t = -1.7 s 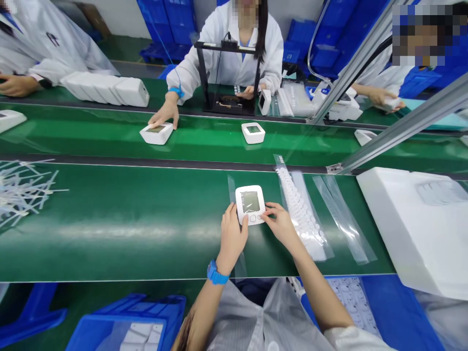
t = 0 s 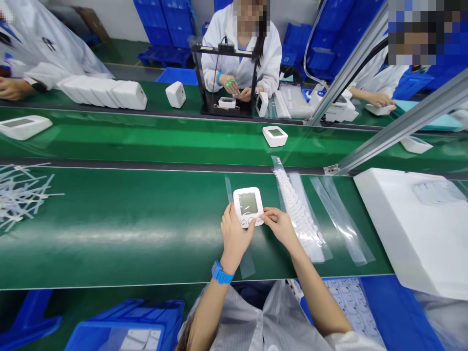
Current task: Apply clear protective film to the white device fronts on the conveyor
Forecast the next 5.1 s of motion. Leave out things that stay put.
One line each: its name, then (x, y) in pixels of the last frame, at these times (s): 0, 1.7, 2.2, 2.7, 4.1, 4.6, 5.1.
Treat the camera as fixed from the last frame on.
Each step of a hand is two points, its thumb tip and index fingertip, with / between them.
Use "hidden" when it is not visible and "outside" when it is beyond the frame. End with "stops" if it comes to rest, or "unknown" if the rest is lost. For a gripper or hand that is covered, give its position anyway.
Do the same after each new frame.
white monitor device with screen: (249, 207) (283, 128) hidden hidden hidden hidden (261, 103)
white monitor device with screen: (25, 127) (25, 127) (25, 127) (25, 127) (65, 130) (89, 128) (207, 213)
clear backing strip with small stickers: (237, 226) hidden hidden (176, 243) (84, 244) (90, 245) (138, 259)
right hand: (260, 215)/(261, 218) (279, 114)/(280, 113) unknown

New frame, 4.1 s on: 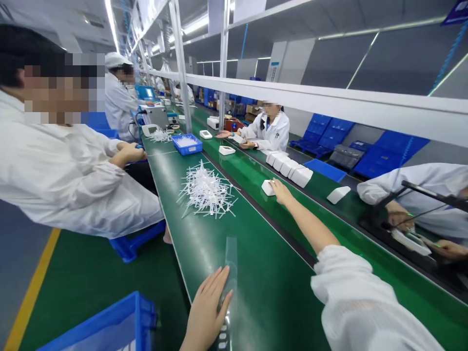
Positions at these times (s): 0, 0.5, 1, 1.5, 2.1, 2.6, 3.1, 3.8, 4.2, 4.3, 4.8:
white monitor device with screen: (269, 187) (281, 194) outside outside outside outside outside outside outside outside outside
clear backing strip with small stickers: (230, 288) (231, 293) outside hidden hidden outside outside outside stops
left hand: (229, 292)/(231, 269) (229, 291)/(231, 269) outside/(272, 348) unknown
right hand: (269, 194)/(268, 184) (277, 202)/(277, 184) outside outside unknown

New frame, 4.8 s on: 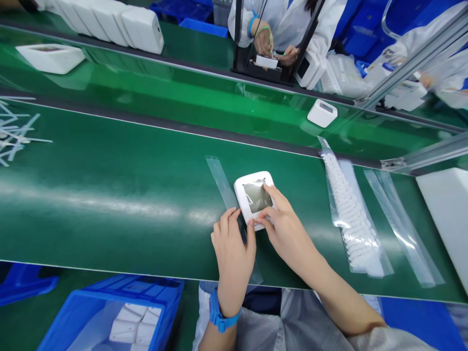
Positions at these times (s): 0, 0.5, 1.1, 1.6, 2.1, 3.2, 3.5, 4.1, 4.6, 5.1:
clear backing strip with small stickers: (230, 206) (231, 207) (233, 210) (234, 239) (253, 262) (219, 229) (227, 200) (229, 198) stops
left hand: (249, 222)/(243, 211) (249, 222)/(243, 212) (247, 223)/(243, 210) (249, 257)/(236, 221) (262, 274)/(258, 242) (229, 246)/(229, 221) (257, 221)/(242, 200) (268, 217)/(239, 198) stops
right hand: (261, 214)/(258, 223) (263, 216)/(259, 224) (261, 220)/(263, 221) (263, 236)/(262, 238) (271, 267)/(263, 275) (284, 220)/(283, 224) (276, 213)/(277, 216) (276, 213)/(277, 216) (279, 211)/(281, 211) (278, 212)/(282, 206)

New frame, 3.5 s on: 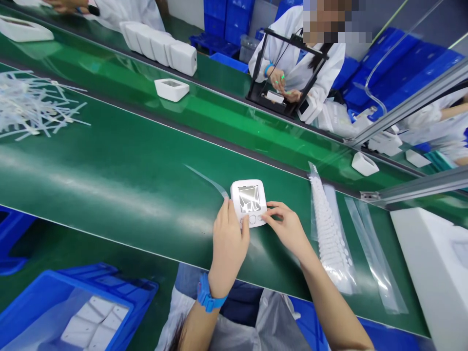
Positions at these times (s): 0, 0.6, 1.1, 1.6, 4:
white monitor device with screen: (249, 203) (249, 203) (249, 202) (250, 203) (317, 67)
clear backing strip with small stickers: (222, 196) (224, 195) (225, 194) (226, 194) (193, 217)
left hand: (244, 218)/(235, 199) (254, 218)/(233, 197) (253, 217)/(233, 198) (253, 218)/(232, 198) (197, 215)/(196, 203)
right hand: (261, 214)/(262, 218) (261, 214)/(261, 219) (264, 213)/(266, 215) (263, 214)/(267, 212) (309, 94)/(309, 86)

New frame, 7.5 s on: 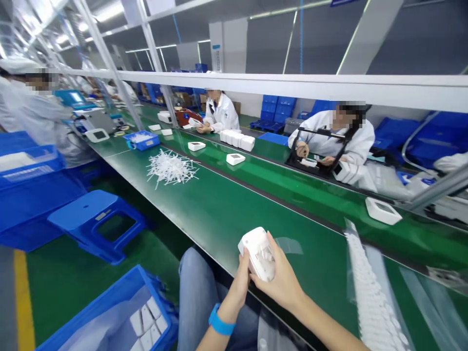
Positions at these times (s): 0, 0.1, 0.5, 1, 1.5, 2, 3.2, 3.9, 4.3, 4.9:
white monitor device with screen: (244, 250) (248, 248) (264, 248) (273, 241) (279, 241) (283, 242) (276, 238) stops
white monitor device with screen: (260, 253) (266, 252) (306, 258) (310, 256) (310, 251) (305, 241) stops
clear backing strip with small stickers: (289, 246) (289, 246) (289, 246) (289, 246) (289, 246) (289, 246) (322, 275) (290, 264) (280, 259) (243, 215)
left hand: (245, 246)/(257, 244) (248, 240)/(258, 241) (260, 239)/(259, 235) (282, 231)/(284, 227) (283, 254)/(273, 222) (280, 263)/(289, 225) (312, 274)/(303, 243) (285, 269)/(293, 260) (273, 264)/(283, 255) (246, 234)/(251, 226)
right hand: (254, 275)/(268, 232) (266, 269)/(280, 231) (318, 259)/(312, 246) (328, 254)/(313, 246) (326, 249)/(324, 244) (321, 237)/(316, 234) (314, 290)/(328, 263) (298, 270)/(291, 264) (283, 264)/(277, 263) (270, 246)/(271, 251)

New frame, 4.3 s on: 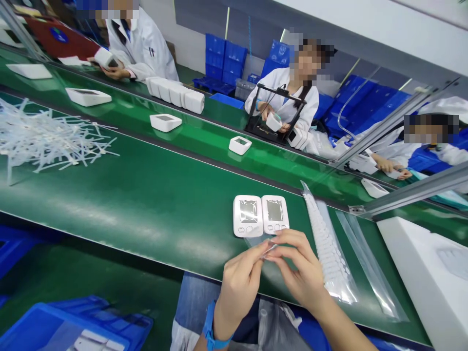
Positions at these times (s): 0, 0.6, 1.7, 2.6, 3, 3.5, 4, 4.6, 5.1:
clear backing strip with small stickers: (266, 248) (207, 200) (214, 201) (209, 204) (237, 224) (239, 224) (204, 211) (215, 206) (214, 204)
left hand: (257, 255)/(271, 242) (214, 222)/(219, 211) (235, 227)/(231, 208) (226, 226)/(219, 206) (241, 236)/(244, 223) (245, 237)/(250, 226) (226, 226)/(222, 210) (252, 227)/(240, 207) (253, 227)/(239, 208)
right hand: (274, 256)/(267, 259) (245, 227)/(246, 232) (244, 225)/(243, 231) (242, 226)/(245, 228) (253, 229)/(248, 228) (256, 231)/(251, 231) (262, 225)/(261, 229) (260, 226)/(259, 230) (260, 226)/(258, 230)

